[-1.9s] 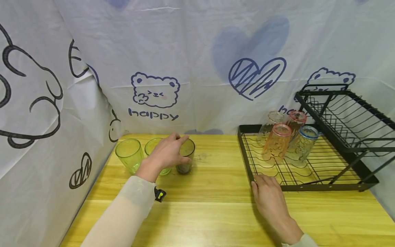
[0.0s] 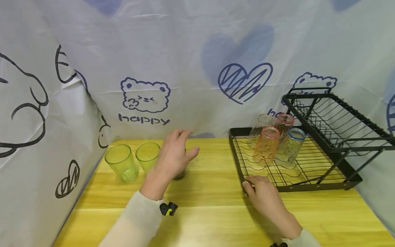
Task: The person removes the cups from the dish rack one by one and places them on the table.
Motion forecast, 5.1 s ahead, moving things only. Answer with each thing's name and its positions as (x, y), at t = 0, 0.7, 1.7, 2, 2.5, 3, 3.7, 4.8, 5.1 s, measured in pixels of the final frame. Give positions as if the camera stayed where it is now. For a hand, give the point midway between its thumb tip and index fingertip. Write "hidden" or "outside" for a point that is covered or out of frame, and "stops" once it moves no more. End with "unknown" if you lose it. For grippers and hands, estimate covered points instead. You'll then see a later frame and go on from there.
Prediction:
orange translucent cup: (267, 145) (263, 148) (257, 146) (254, 145) (246, 150) (238, 157) (224, 169) (215, 173) (215, 174)
left hand: (196, 140) (251, 153) (246, 148) (238, 144) (225, 142) (219, 146) (207, 157) (205, 167) (205, 167)
right hand: (241, 176) (264, 127) (260, 130) (257, 131) (250, 138) (246, 144) (233, 155) (229, 162) (229, 163)

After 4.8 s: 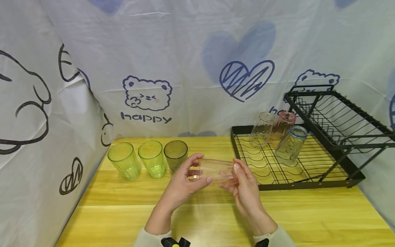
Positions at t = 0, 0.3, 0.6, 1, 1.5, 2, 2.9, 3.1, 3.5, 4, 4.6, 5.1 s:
orange translucent cup: (217, 171) (217, 171) (217, 172) (216, 167) (210, 155) (207, 156) stops
left hand: (206, 164) (207, 165) (206, 163) (208, 155) (213, 145) (210, 145) (210, 148) (210, 149) unknown
right hand: (231, 160) (231, 160) (228, 161) (229, 162) (243, 168) (242, 175) (243, 178) stops

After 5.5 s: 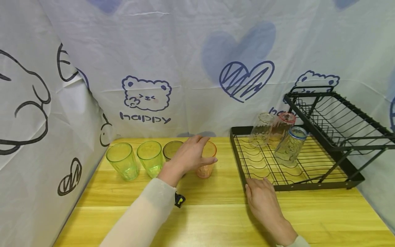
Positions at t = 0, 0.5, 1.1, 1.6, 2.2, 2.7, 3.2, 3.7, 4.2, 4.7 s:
clear colorless cup: (262, 130) (262, 130) (262, 130) (257, 131) (255, 136) (254, 137) (254, 137) (251, 150) (245, 165) (238, 172)
left hand: (212, 146) (216, 146) (229, 172) (242, 175) (243, 173) (244, 173) (237, 166) (233, 160) (229, 162) (220, 167)
right hand: (242, 179) (243, 178) (256, 144) (259, 116) (256, 121) (252, 122) (254, 123) (253, 135) (253, 148) (248, 157)

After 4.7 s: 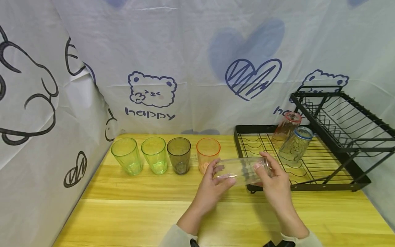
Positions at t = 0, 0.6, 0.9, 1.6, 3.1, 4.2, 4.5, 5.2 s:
clear colorless cup: (241, 171) (228, 177) (221, 181) (216, 184) (122, 188) (115, 187) (115, 188) (112, 186)
left hand: (224, 165) (215, 169) (211, 171) (207, 172) (132, 174) (123, 171) (123, 170) (126, 164)
right hand: (253, 156) (244, 162) (237, 167) (226, 173) (244, 174) (245, 175) (245, 175) (253, 164)

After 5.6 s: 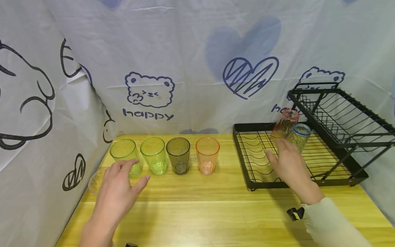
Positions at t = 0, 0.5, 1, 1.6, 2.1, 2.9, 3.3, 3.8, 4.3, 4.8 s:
blue translucent cup: (297, 139) (295, 141) (293, 144) (283, 141) (276, 146) (267, 156) (265, 161) (253, 169) (240, 174) (228, 180)
left hand: (145, 166) (213, 176) (249, 170) (252, 169) (251, 163) (248, 156) (246, 160) (237, 167) (226, 169) (220, 172)
right hand: (266, 143) (279, 126) (286, 126) (278, 129) (273, 131) (269, 139) (270, 144) (263, 150) (252, 158) (240, 166)

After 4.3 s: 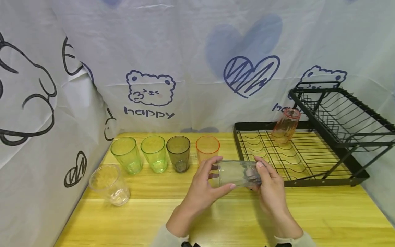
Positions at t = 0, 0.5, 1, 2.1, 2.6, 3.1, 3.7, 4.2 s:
blue translucent cup: (239, 173) (228, 178) (219, 182) (151, 183) stops
left hand: (226, 168) (220, 170) (214, 173) (158, 172) (157, 172) (157, 172) (158, 170) (159, 168)
right hand: (252, 157) (240, 165) (228, 171) (244, 171) stops

